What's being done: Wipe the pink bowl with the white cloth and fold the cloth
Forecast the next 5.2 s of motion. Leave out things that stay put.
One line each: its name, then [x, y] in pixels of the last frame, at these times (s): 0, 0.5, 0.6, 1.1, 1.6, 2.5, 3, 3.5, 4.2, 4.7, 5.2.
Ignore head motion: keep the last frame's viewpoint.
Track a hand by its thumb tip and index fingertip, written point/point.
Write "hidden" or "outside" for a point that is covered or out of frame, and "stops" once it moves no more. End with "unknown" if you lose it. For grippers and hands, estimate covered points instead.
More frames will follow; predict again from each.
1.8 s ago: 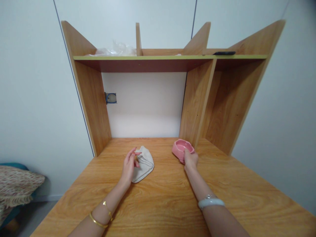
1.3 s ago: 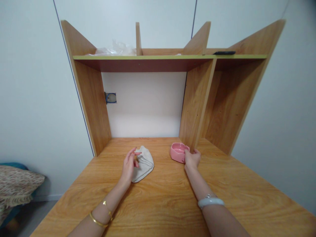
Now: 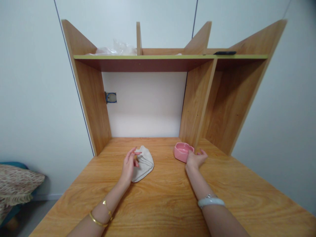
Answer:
white cloth: [143, 165] [143, 165] [143, 165] [143, 164] [139, 171] [148, 169] [153, 168] [154, 166] [156, 166] [153, 169] [155, 166]
left hand: [135, 152]/[136, 148] [136, 153]/[138, 150] [137, 157]/[140, 154] [137, 165]/[141, 165] [137, 163]/[136, 165] [145, 174]/[153, 159] [149, 180]/[160, 167] [151, 183]/[162, 171] [151, 178]/[160, 171] [143, 172]/[150, 169] [149, 175]/[157, 171]
right hand: [190, 150]/[201, 150] [171, 150]/[172, 142] [163, 153]/[161, 145] [150, 168]/[148, 159] [147, 175]/[144, 158] [155, 154]/[156, 151] [156, 154]/[158, 155] [153, 158]/[158, 151] [162, 153]/[166, 150] [166, 157]/[168, 149] [167, 149]/[169, 140]

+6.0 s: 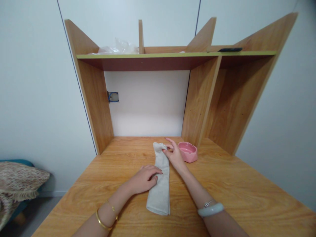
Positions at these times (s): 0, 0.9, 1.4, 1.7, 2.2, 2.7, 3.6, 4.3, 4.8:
white cloth: [160, 180] [152, 170] [153, 174] [153, 175] [156, 177] [167, 175] [196, 167] stops
left hand: [155, 179]/[163, 175] [140, 160]/[144, 161] [140, 157]/[142, 155] [142, 161]/[144, 159] [150, 173]/[154, 165] [148, 167]/[152, 158] [150, 171]/[153, 162] [150, 168]/[146, 157] unknown
right hand: [163, 150]/[165, 140] [156, 162]/[152, 162] [158, 170]/[150, 174] [155, 168]/[149, 171] [162, 157]/[158, 154] [179, 166]/[174, 160] [172, 159]/[171, 150] [154, 171]/[157, 160] [155, 171]/[157, 161]

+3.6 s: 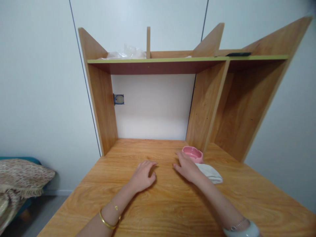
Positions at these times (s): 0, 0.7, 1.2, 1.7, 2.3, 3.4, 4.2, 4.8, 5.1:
left hand: [154, 175]/[157, 166] [154, 172]/[150, 160] unknown
right hand: [176, 163]/[176, 154] [158, 175]/[161, 164] [159, 176]/[161, 165] [159, 176]/[160, 166] stops

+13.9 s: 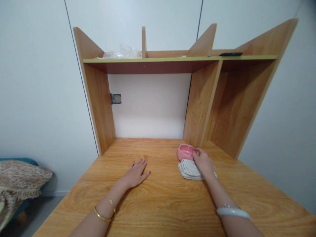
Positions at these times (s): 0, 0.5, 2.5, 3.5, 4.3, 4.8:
pink bowl: [186, 153] [187, 153] [155, 170] [119, 154] [117, 153] [116, 154]
right hand: [194, 151]/[195, 149] [194, 152]/[196, 149] [165, 165]/[161, 154] [161, 160]/[160, 154] stops

